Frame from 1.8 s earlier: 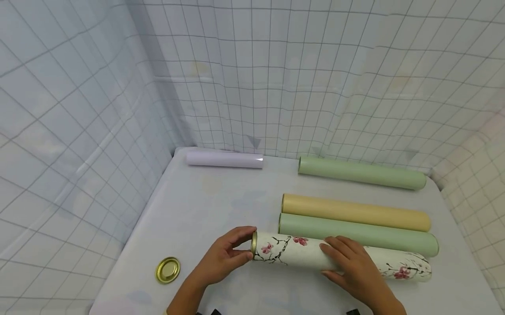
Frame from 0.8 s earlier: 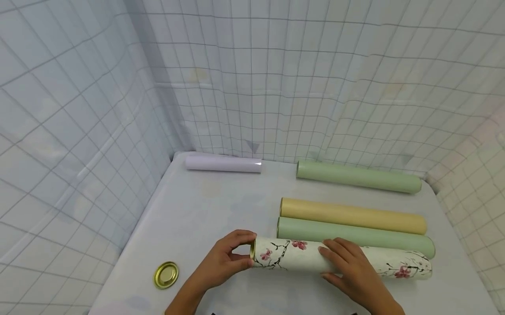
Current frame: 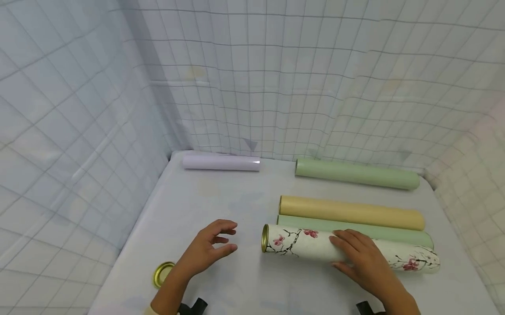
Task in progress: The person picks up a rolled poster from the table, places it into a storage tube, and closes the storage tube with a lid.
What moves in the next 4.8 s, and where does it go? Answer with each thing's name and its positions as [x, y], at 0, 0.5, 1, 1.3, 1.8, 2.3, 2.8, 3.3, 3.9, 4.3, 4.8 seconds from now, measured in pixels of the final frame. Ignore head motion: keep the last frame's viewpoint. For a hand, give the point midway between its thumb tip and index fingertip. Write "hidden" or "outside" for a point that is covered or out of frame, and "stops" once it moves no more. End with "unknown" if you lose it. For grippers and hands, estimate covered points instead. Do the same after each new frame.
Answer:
white floral storage tube: [350, 249] [362, 213] [368, 196] [363, 194] [362, 186] [364, 216] [353, 237] [352, 242] [349, 231] [347, 241] [347, 241]
green storage tube: [355, 229] [355, 229] [355, 229] [355, 229] [355, 229] [355, 229] [355, 229] [350, 217] [348, 208] [350, 215] [350, 215]
yellow storage tube: [352, 212] [352, 212] [352, 212] [352, 212] [352, 212] [352, 212] [352, 212] [349, 199] [346, 190] stops
gold metal lid: [265, 238] [280, 200] [293, 185] [294, 183] [290, 178] [283, 199] [268, 220] [272, 231] [272, 221] [274, 231] [274, 231]
left hand: [230, 236] [194, 237] [191, 230] [191, 224] [192, 223] [195, 222] [193, 226] [197, 228] [194, 229] [194, 226] [199, 202]
right hand: [323, 251] [336, 211] [339, 192] [335, 190] [336, 187] [338, 216] [322, 238] [323, 245] [339, 218] [342, 207] [338, 190]

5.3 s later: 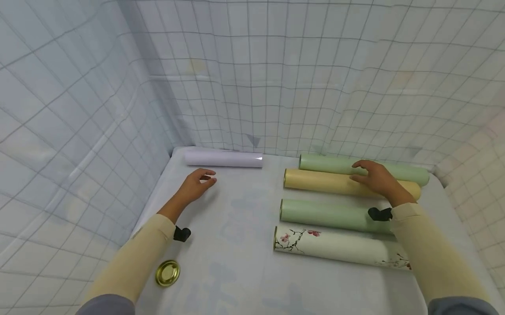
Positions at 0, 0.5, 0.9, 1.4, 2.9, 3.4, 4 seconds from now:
rolled lavender poster: [224, 159] [224, 159] [224, 160] [222, 166] [221, 171] [217, 176] [219, 182]
left hand: [208, 176] [214, 164] [221, 163] [218, 168] [217, 170] [215, 174] [218, 181]
right hand: [342, 171] [336, 166] [331, 163] [333, 165] [329, 169] [326, 171] [327, 160]

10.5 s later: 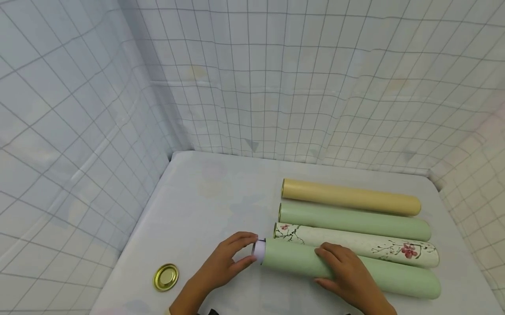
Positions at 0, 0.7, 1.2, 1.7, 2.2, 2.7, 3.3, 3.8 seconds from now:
gold metal lid: [166, 277] [166, 277] [166, 277] [167, 275] [171, 275] [187, 258] [234, 237] [256, 235]
left hand: [250, 249] [245, 247] [199, 244] [170, 270] [171, 276] [189, 258] [229, 237] [249, 233]

